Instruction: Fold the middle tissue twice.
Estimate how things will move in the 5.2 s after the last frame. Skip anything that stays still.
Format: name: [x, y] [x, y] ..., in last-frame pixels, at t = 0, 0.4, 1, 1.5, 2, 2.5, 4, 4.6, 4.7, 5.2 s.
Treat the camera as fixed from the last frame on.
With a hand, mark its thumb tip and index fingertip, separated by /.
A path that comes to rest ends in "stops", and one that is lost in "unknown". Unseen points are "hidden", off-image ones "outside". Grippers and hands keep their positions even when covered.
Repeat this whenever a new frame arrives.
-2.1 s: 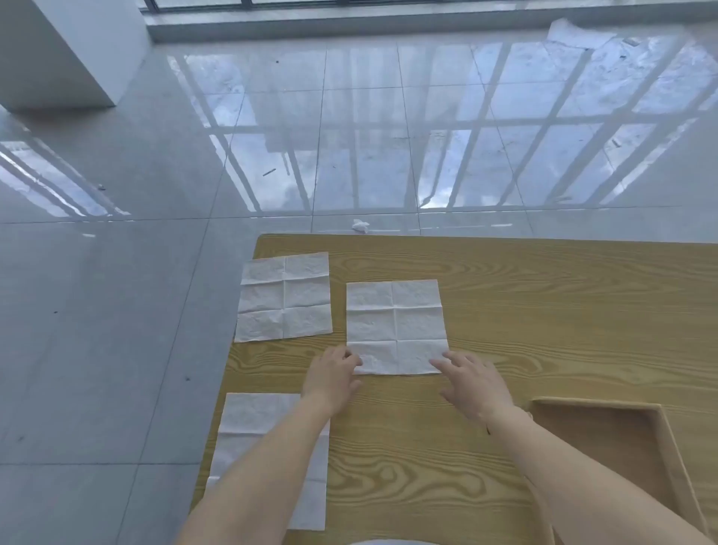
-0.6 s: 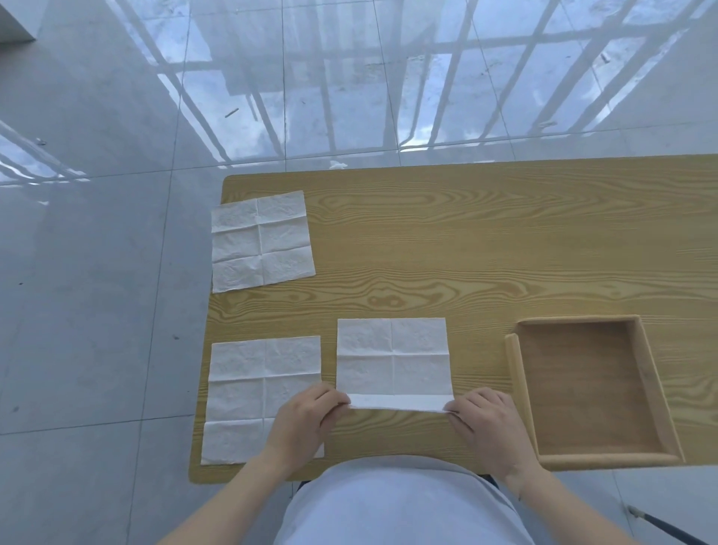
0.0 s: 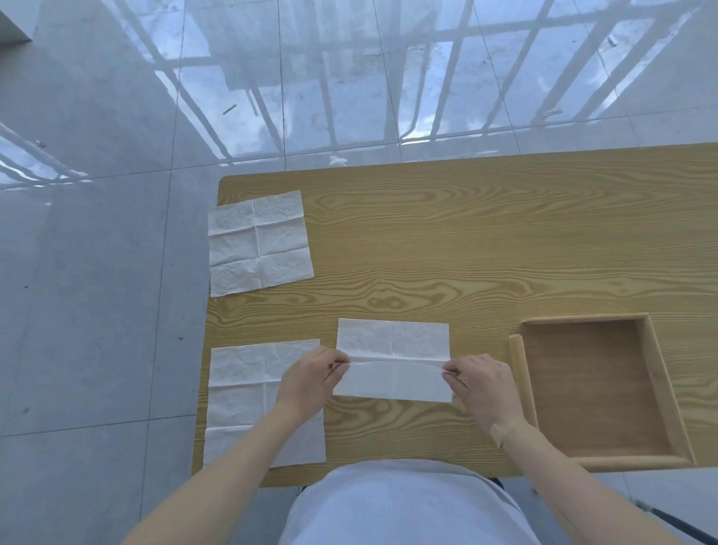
white paper tissue: [393, 361] [393, 359] [393, 359] [395, 359] [401, 328] [399, 363] [399, 363] [398, 363] [397, 363] [419, 362]
left hand: [344, 363]/[347, 362] [337, 362]/[338, 358] [347, 366]/[348, 354] [345, 358]/[347, 358] [353, 333]/[353, 335] [352, 389]/[352, 387] [352, 368]/[352, 332] [346, 364]/[348, 354] [348, 361]/[345, 358] [396, 360]/[392, 353]
right hand: [447, 373]/[446, 372] [449, 363]/[449, 364] [440, 375]/[439, 361] [442, 368]/[442, 369] [456, 350]/[456, 347] [456, 394]/[453, 385] [431, 422]/[471, 375] [417, 432]/[467, 370] stops

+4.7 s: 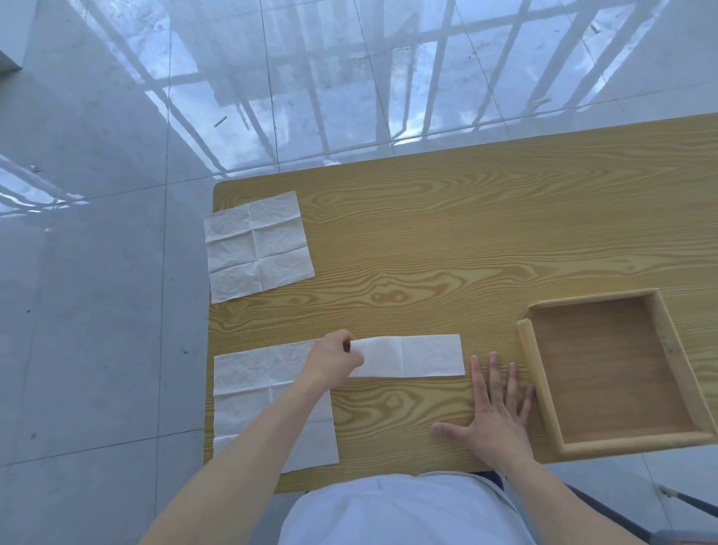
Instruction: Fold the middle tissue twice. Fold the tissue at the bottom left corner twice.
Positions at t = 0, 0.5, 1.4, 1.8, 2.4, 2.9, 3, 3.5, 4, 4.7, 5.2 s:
white paper tissue: [405, 356] [427, 353] [431, 352] [417, 328] stops
white paper tissue: [265, 399] [265, 399] [265, 399] [265, 399] [265, 399] [265, 399] [265, 399] [265, 399] [275, 405] [279, 430] [271, 419]
left hand: [356, 358]/[351, 356] [404, 352]/[399, 346] [429, 405]/[428, 361] [413, 374]/[412, 334] [368, 414]/[361, 396] [301, 530]/[291, 501] [283, 544]/[273, 513] [221, 529]/[223, 501] [232, 502]/[234, 465] [215, 523]/[219, 516] [212, 471]/[215, 469]
right hand: [431, 425]/[478, 358] [431, 422]/[477, 360] [432, 421]/[476, 360] [432, 420]/[478, 359] [432, 420]/[461, 360] [378, 492]/[375, 464] [369, 505]/[367, 474] [316, 505]/[322, 477] [329, 521]/[321, 474] [339, 493]/[334, 498] [320, 455]/[316, 458]

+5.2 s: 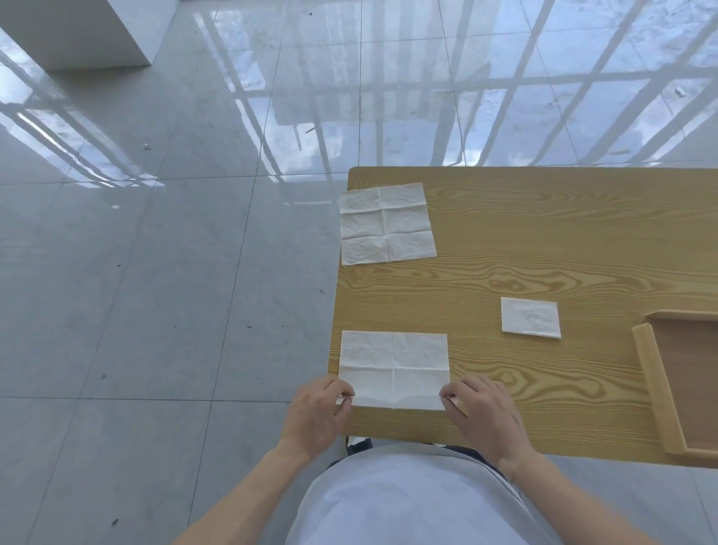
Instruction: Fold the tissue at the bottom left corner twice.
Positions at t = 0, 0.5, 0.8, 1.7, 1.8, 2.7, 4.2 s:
white paper tissue: [394, 370] [396, 369] [396, 370] [398, 370] [400, 370] [410, 355] [410, 375]
left hand: [345, 401]/[349, 400] [347, 368]/[347, 370] [352, 366]/[350, 356] [356, 360]/[357, 360] [358, 360]/[358, 361] [357, 364]/[358, 367] [372, 390]/[364, 351]
right hand: [446, 405]/[446, 405] [443, 367]/[440, 369] [440, 374]/[439, 356] [439, 366]/[440, 368] [440, 366]/[441, 368] [460, 372]/[462, 377] [450, 400]/[468, 358]

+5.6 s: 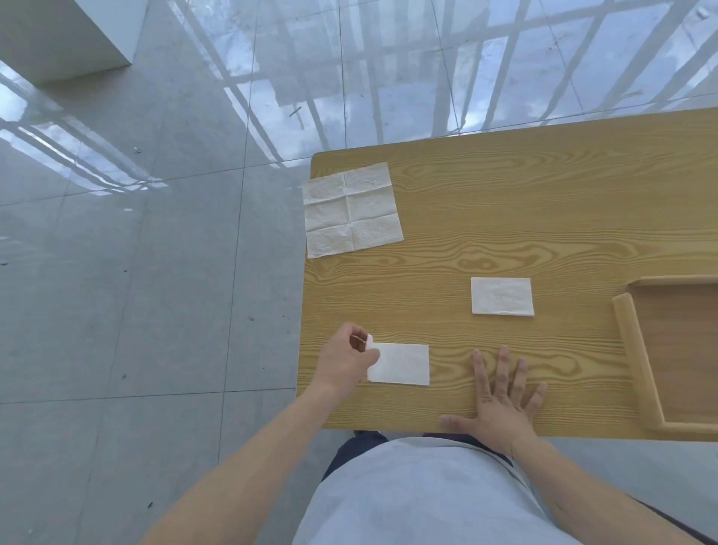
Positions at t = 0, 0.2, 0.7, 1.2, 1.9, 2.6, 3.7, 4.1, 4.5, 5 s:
white paper tissue: [397, 363] [413, 363] [411, 361] [401, 364] [402, 364] [467, 333] [504, 293] stops
left hand: [375, 351]/[368, 341] [408, 358]/[399, 346] [421, 361]/[407, 351] [376, 357]/[369, 336] [380, 354]/[382, 345] [441, 332]/[437, 324] [478, 293]/[469, 290] [477, 295]/[468, 292] [476, 295]/[468, 294] [465, 302]/[458, 302]
right hand: [435, 421]/[475, 354] [437, 422]/[476, 353] [439, 422]/[478, 352] [426, 380]/[434, 342] [421, 365]/[424, 347] [489, 331]/[495, 332] [527, 295]/[532, 291] [526, 292]/[537, 288] [526, 292]/[539, 290] [532, 292]/[534, 291]

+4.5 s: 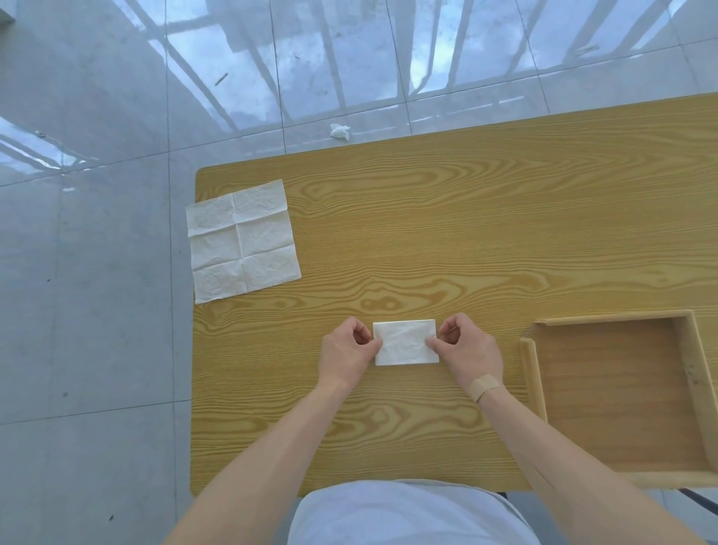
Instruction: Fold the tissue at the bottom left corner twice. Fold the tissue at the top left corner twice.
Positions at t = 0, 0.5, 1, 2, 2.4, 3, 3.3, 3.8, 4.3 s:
white paper tissue: [241, 239] [241, 239] [241, 239] [241, 242] [255, 258] [253, 281] [253, 306] [259, 305] [269, 305]
left hand: [378, 343]/[369, 343] [363, 355]/[357, 354] [284, 379]/[283, 368] [203, 305]/[202, 289] [207, 310]/[205, 313] [205, 333]/[208, 335] [200, 355]/[200, 354] [217, 335]/[216, 325] [222, 321]/[220, 315]
right hand: [429, 340]/[442, 338] [434, 342]/[438, 339] [355, 350]/[362, 342] [282, 287]/[279, 271] [292, 304]/[293, 301] [301, 318]/[296, 315] [289, 339]/[287, 335] [294, 318]/[294, 312] [308, 303]/[307, 296]

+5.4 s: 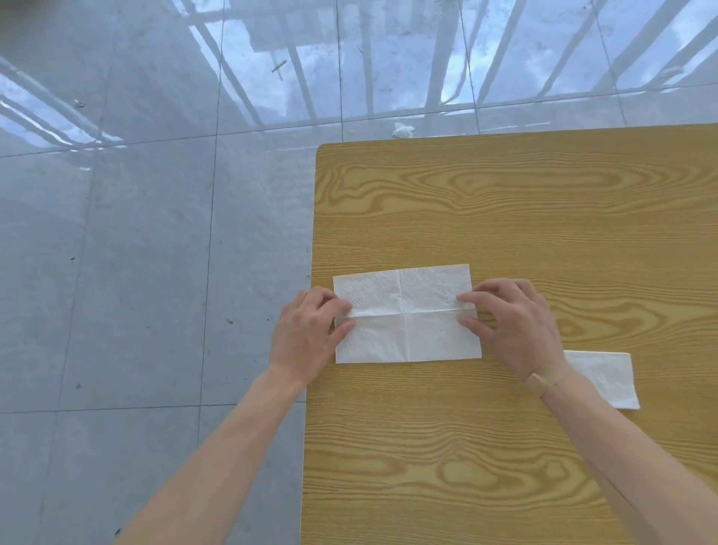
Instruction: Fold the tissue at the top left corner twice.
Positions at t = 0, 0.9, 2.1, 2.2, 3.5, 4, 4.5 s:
white paper tissue: [405, 315] [409, 309] [415, 345] [415, 344] [414, 345] [411, 343] [440, 346]
left hand: [347, 324]/[344, 310] [346, 306]/[346, 306] [390, 365]/[389, 339] [409, 367]/[404, 329] [368, 342]/[368, 301] [365, 341]/[361, 323] [410, 332]/[408, 310]
right hand: [465, 320]/[465, 303] [474, 310]/[478, 309] [434, 375]/[443, 334] [425, 369]/[435, 327] [473, 457]/[497, 407] stops

